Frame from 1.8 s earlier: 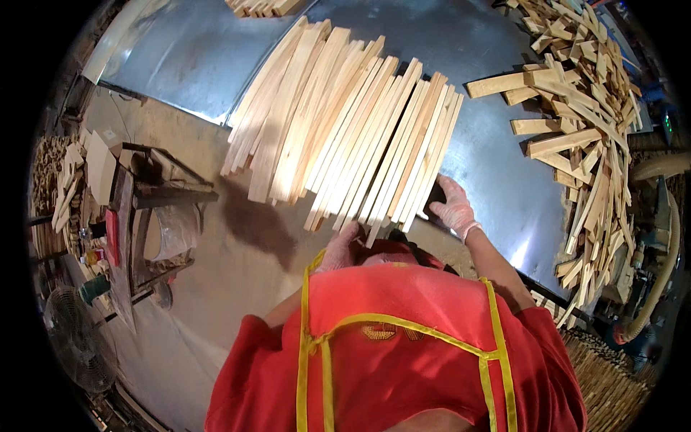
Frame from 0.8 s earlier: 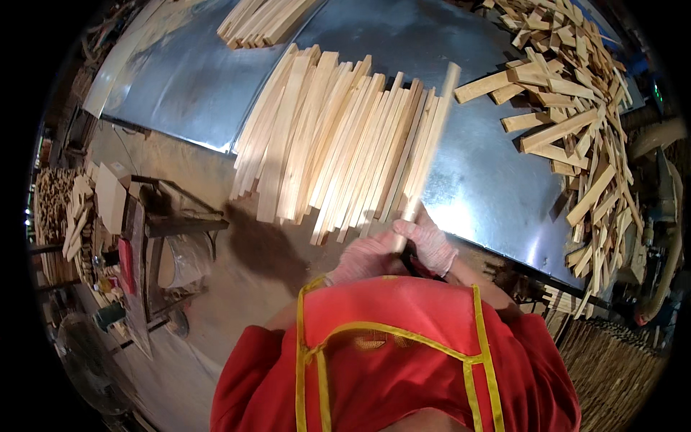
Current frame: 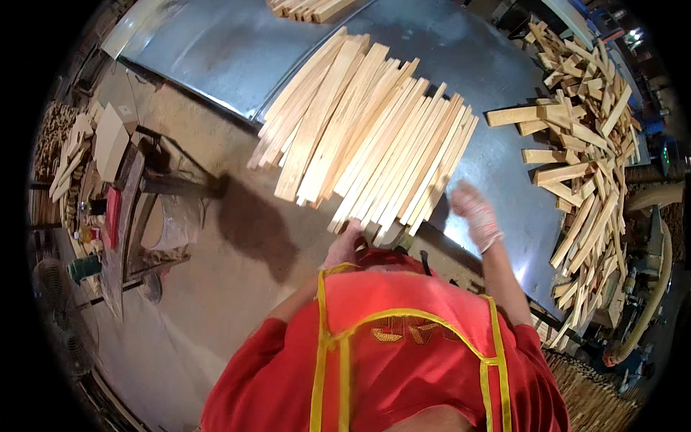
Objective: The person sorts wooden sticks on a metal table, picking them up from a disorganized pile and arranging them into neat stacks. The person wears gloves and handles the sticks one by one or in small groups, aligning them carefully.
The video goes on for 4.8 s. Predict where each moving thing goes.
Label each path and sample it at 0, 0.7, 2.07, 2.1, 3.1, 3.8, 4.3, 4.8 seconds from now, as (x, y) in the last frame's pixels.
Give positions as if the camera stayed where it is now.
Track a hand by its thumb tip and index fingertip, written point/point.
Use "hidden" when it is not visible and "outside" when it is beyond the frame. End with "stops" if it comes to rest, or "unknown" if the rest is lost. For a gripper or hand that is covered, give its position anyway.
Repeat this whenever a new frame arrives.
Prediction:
flat pale wooden stick: (445, 176) (446, 165) (444, 107) (438, 107) (332, 82) hidden hidden hidden
tan wooden stick: hidden hidden (578, 119) (578, 119) (578, 119) (578, 119) (573, 120) (481, 153)
tan wooden stick: hidden hidden hidden hidden hidden (565, 245) (565, 245) (552, 255)
left hand: (359, 230)/(363, 232) (321, 227)/(322, 217) (458, 98)/(462, 87) (457, 96)/(463, 89) (324, 111)/(323, 104) (352, 132)/(359, 115) (445, 179)/(451, 165) (430, 170)/(432, 165)
right hand: (460, 193)/(459, 182) (419, 210)/(412, 209) (493, 142)/(470, 137) (496, 145)/(470, 141) (393, 146)/(410, 150) (447, 127)/(457, 121) (531, 167)/(536, 166) (544, 241)/(541, 250)

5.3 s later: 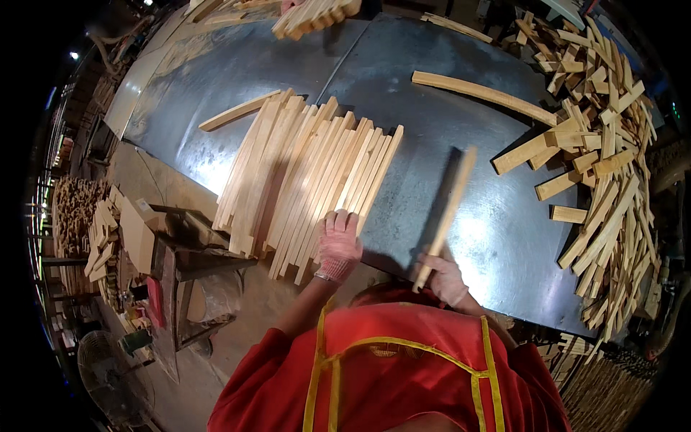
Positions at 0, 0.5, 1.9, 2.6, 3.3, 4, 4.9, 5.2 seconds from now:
tan wooden stick: (446, 219) (380, 182) hidden hidden hidden hidden hidden hidden
pale curved wooden stick: hidden hidden (464, 194) (391, 216) (387, 208) (378, 200) (378, 200) hidden
flat pale wooden stick: hidden hidden hidden hidden (573, 180) (573, 180) (442, 206) (391, 200)
dark brown wooden stick: hidden hidden hidden hidden (577, 195) (577, 195) (577, 195) (578, 174)
left hand: (359, 238)/(354, 215) (365, 216)/(366, 193) (324, 298)/(317, 291) (355, 260)/(363, 268) (362, 239)/(353, 209) (451, 277)/(446, 247) (435, 241)/(431, 229) (382, 230)/(379, 219)
right hand: (427, 259)/(429, 243) (471, 224)/(470, 213) (370, 225)/(383, 212) (382, 245)/(394, 229) (382, 241)/(394, 225) (604, 182)/(613, 186) (425, 251)/(444, 228) (529, 215)/(544, 209)

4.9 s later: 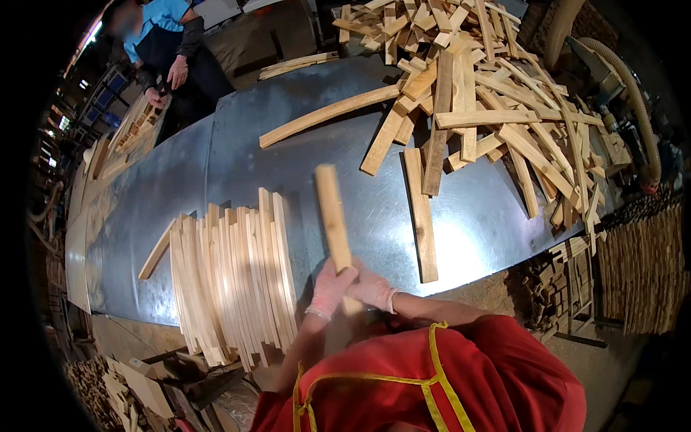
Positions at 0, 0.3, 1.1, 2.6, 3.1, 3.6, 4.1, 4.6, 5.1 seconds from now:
flat tan wooden stick: (421, 216) (421, 216) (421, 216) (421, 216) (421, 216) (421, 216) (374, 253) (321, 287) (301, 298)
flat pale wooden stick: (337, 238) (293, 261) (292, 268) hidden hidden hidden hidden hidden hidden
dark brown wooden stick: (438, 124) (437, 117) (406, 161) (293, 278) (293, 278) hidden hidden hidden hidden
flat light wooden stick: (491, 118) (491, 118) (504, 124) (380, 200) (325, 243) (295, 279) (295, 279) hidden hidden
curved tan wooden stick: hidden hidden hidden (415, 211) (410, 215) (308, 271) (310, 269) (310, 269) hidden
left hand: (351, 271)/(344, 261) (304, 288)/(297, 282) (391, 241)/(379, 226) (371, 282)/(349, 259) (345, 319)/(344, 314) (320, 360)/(301, 352) (319, 356)/(327, 354) (334, 350)/(348, 347) (336, 350)/(342, 348)
right hand: (343, 285)/(352, 254) (417, 188)/(432, 170) (479, 121)/(477, 123) (410, 202)/(424, 173) (406, 218)/(416, 192) (303, 285)/(305, 257) (376, 258)/(383, 238) (313, 296)/(324, 277) (309, 282)/(312, 278)

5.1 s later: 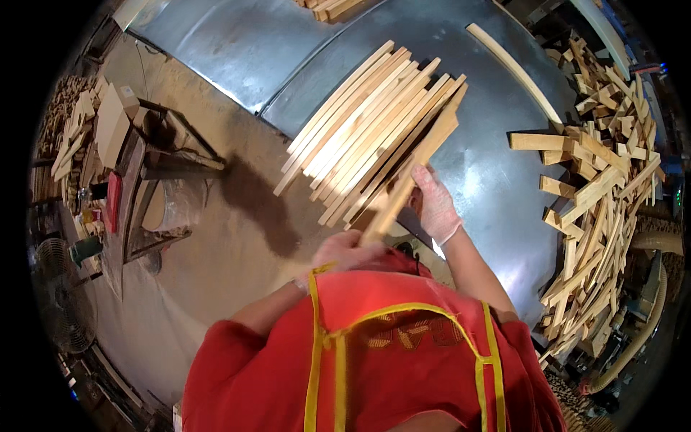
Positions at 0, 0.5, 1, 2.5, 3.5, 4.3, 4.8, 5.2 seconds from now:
flat tan wooden stick: (412, 173) (443, 171) (434, 158) (406, 130) hidden hidden hidden hidden
knotty flat wooden stick: hidden hidden hidden (600, 196) (529, 198) (483, 187) (430, 140) hidden
pale wooden stick: hidden hidden hidden hidden (467, 201) (468, 179) (410, 133) hidden
golden curved wooden stick: hidden hidden hidden hidden (553, 174) (531, 205) (427, 144) (393, 199)
left hand: (382, 244)/(375, 245) (340, 223)/(347, 226) (338, 215)/(343, 217) (381, 162)/(387, 126) (374, 156)/(381, 128) (406, 229)/(410, 203) (376, 228)/(374, 194) (387, 209)/(396, 167)
right hand: (419, 167)/(411, 165) (421, 186)/(426, 180) (407, 176)/(406, 173) (428, 141)/(431, 135) (472, 232)/(467, 226) (486, 236)/(489, 223) (394, 189)/(398, 181) (467, 222)/(462, 204)

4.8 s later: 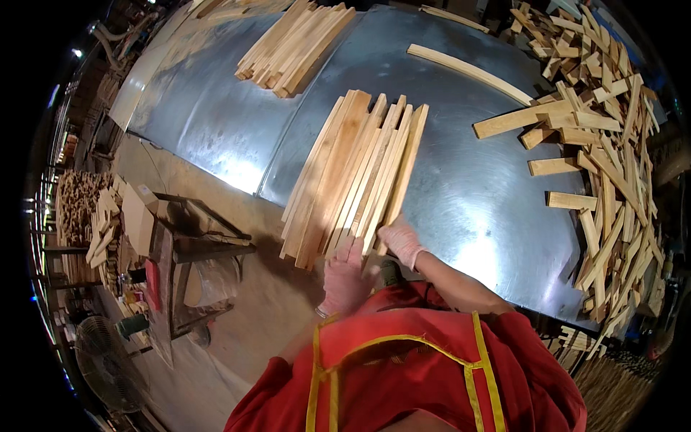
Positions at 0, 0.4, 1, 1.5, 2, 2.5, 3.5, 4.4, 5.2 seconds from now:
golden curved wooden stick: (404, 178) (370, 240) (333, 175) hidden hidden hidden hidden hidden hidden
wide tan wooden stick: hidden hidden hidden hidden hidden hidden (454, 198) (400, 179) (375, 205)
flat light wooden stick: hidden hidden hidden hidden hidden hidden (459, 217) (388, 187) hidden
brownish wooden stick: hidden hidden hidden hidden hidden hidden (554, 189) (552, 189) (392, 209)
left hand: (372, 268)/(361, 240) (361, 251)/(355, 214) (340, 217)/(319, 190) (353, 215)/(337, 183) (412, 239)/(404, 213) (421, 238)/(413, 215) (446, 209)/(455, 207) (391, 226)/(382, 205) (369, 301)/(361, 283)
right hand: (385, 230)/(390, 220) (452, 239)/(437, 225) (388, 191)/(403, 178) (426, 195)/(428, 182) (561, 132)/(552, 132) (548, 138)/(541, 132) (448, 283)/(442, 276) (538, 194)/(556, 197) (400, 226)/(406, 215)

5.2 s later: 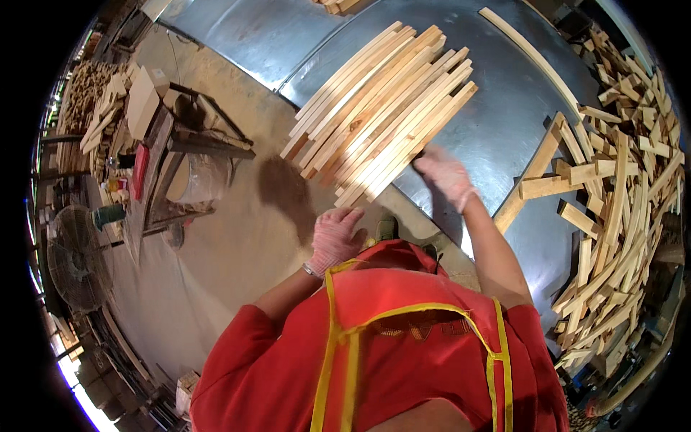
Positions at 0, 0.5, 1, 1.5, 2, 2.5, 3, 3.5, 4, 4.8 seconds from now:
long tan wooden stick: (529, 178) (499, 168) (454, 122) hidden hidden hidden hidden hidden hidden hidden
flat tan wooden stick: (561, 184) (561, 184) (575, 179) (461, 121) (452, 126) hidden hidden hidden hidden hidden
light curved wooden stick: hidden (617, 197) (617, 197) (599, 177) (481, 170) (451, 128) (458, 137) hidden hidden hidden
golden wooden stick: hidden hidden hidden hidden (577, 238) (577, 238) (526, 226) (523, 229) (472, 157) (443, 160)
curved wooden stick: hidden hidden hidden hidden hidden hidden hidden (580, 260) (477, 175) hidden
long pale wooden stick: hidden hidden hidden hidden hidden hidden hidden (619, 241) (619, 241) (518, 184)
left hand: (362, 232)/(361, 210) (364, 207)/(361, 187) (415, 160)/(427, 135) (414, 160)/(428, 138) (417, 167)/(422, 145) (410, 176)/(418, 149) (468, 224)/(482, 196) (477, 247)/(481, 227) (443, 205)/(445, 197) (484, 239)/(491, 199)
right hand: (422, 165)/(429, 157) (467, 200)/(490, 187) (546, 184)/(547, 179) (582, 214)/(591, 206) (463, 196)/(477, 187) (543, 218)/(559, 206) (543, 236)/(560, 223) (594, 266)/(590, 260) (461, 200)/(458, 195) (540, 229)/(557, 223)

